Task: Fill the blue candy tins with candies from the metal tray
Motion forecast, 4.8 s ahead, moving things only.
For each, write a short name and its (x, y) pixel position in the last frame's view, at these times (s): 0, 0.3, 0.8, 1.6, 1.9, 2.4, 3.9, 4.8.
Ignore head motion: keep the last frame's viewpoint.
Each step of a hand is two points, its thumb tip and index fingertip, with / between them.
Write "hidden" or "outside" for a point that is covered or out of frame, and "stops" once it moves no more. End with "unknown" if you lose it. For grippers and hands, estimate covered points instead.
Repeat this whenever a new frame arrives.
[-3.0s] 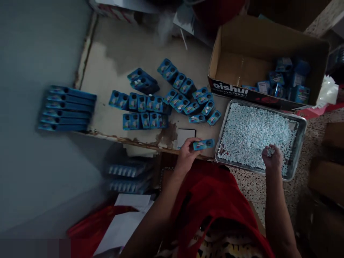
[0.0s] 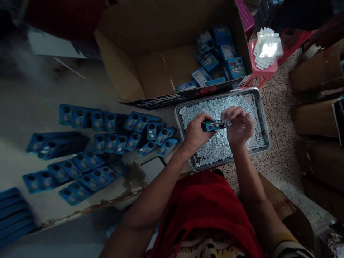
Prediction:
blue candy tin: (214, 125) (211, 125) (204, 128) (215, 130) (212, 126) (219, 129) (201, 128) (209, 132)
handful of pale blue candies: (228, 123) (229, 122) (230, 120) (239, 125) (242, 125) (242, 126) (231, 123) (229, 130)
left hand: (214, 131)/(213, 122) (208, 128)/(210, 121) (209, 132)/(201, 124) (219, 135)/(218, 125) (213, 132)/(213, 123) (223, 135)/(220, 124) (207, 132)/(201, 124) (212, 138)/(205, 128)
right hand: (249, 111)/(232, 122) (248, 120)/(237, 122) (224, 121)/(228, 116) (251, 114)/(241, 121) (255, 111)/(245, 120) (251, 115)/(246, 124) (236, 113)/(230, 119) (231, 121)/(230, 122)

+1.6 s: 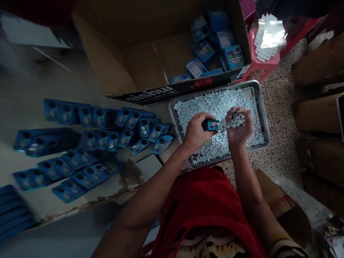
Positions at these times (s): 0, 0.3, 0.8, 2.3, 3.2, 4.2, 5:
blue candy tin: (212, 125) (208, 122) (216, 124) (196, 124) (204, 128) (114, 156) (114, 156)
blue candy tin: hidden hidden hidden hidden hidden (174, 76) (149, 66)
blue candy tin: hidden hidden hidden hidden hidden (188, 63) (178, 66)
handful of pale blue candies: (235, 120) (239, 120) (239, 122) (228, 119) (226, 126) hidden hidden
left hand: (215, 132)/(215, 121) (209, 128)/(209, 118) (219, 131)/(217, 120) (202, 128)/(195, 119) (207, 134)/(200, 123) (115, 158)/(88, 164) (154, 78)/(150, 68)
right hand: (248, 108)/(238, 116) (254, 105)/(243, 115) (248, 108)/(243, 119) (233, 108)/(227, 114) (228, 116)/(228, 117) (222, 63)/(224, 55) (192, 77)/(195, 70)

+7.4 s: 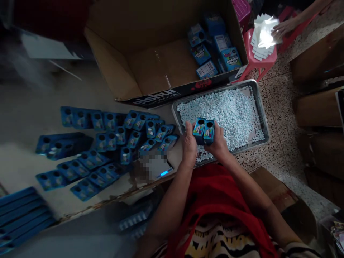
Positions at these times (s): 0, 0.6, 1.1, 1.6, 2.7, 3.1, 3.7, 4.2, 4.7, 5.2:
blue candy tin: (199, 129) (194, 125) (197, 116) (215, 114) (208, 126) (202, 120) (191, 115) (202, 118) (202, 119) (210, 119)
blue candy tin: (209, 131) (201, 128) (194, 118) (220, 117) (213, 131) (208, 127) (196, 120) (204, 123) (205, 124) (213, 122)
handful of pale blue candies: hidden hidden hidden hidden (224, 120) (214, 117) (226, 116) (218, 117) (214, 117) hidden
left hand: (185, 121)/(197, 123) (206, 131)/(195, 126) (188, 114)/(189, 114) (219, 128)/(213, 111) (208, 139)/(210, 119) (207, 133)/(205, 115) (193, 130)/(194, 112) (205, 132)/(203, 113) (207, 133)/(204, 115) (213, 133)/(211, 114)
right hand: (206, 146)/(213, 121) (201, 142)/(207, 125) (224, 100)/(220, 100) unknown

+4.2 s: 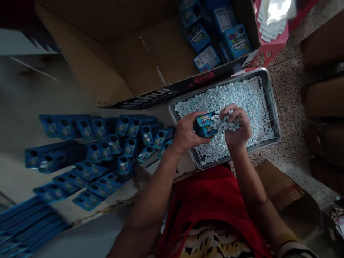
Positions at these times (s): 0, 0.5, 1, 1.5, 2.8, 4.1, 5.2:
blue candy tin: (205, 120) (205, 121) (215, 122) (190, 130) (195, 126) (195, 136) (211, 134)
blue candy tin: (209, 130) (209, 130) (218, 132) (196, 140) (202, 135) (202, 144) (217, 142)
left hand: (209, 136)/(206, 114) (211, 137)/(207, 116) (219, 137)/(216, 115) (201, 143)/(193, 124) (203, 139)/(196, 120) (205, 147)/(194, 130) (215, 148)/(212, 129)
right hand: (241, 109)/(230, 122) (235, 106)/(222, 120) (240, 120)/(243, 116) (217, 109)/(221, 108) (212, 108)/(209, 122) (212, 126)/(217, 120) (233, 106)/(229, 120)

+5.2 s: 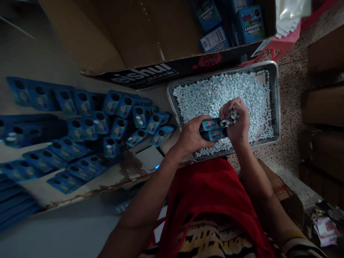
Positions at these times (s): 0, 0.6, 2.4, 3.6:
blue candy tin: (211, 124) (211, 120) (62, 156) hidden
blue candy tin: (216, 134) (218, 128) (77, 149) hidden
left hand: (213, 140)/(212, 120) (214, 134)/(210, 114) (101, 158)/(59, 168) outside
right hand: (241, 93)/(233, 110) (246, 97)/(240, 112) (236, 110)/(239, 111) outside

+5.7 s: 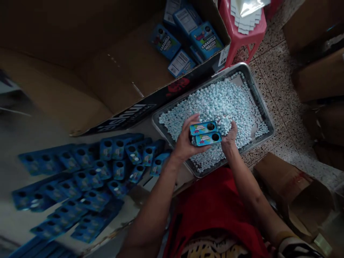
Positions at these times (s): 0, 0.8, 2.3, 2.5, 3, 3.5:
blue candy tin: (203, 128) (195, 137) (181, 135) (179, 134) (176, 138) (184, 143)
blue candy tin: (207, 139) (199, 145) (186, 143) (184, 143) (182, 145) (191, 152)
handful of pale blue candies: hidden (207, 130) (198, 131) (194, 138) hidden hidden
left hand: (211, 146)/(203, 124) (201, 147)/(194, 129) (188, 146)/(178, 131) (190, 147)/(177, 131) (190, 147)/(177, 131) (194, 156)/(182, 138)

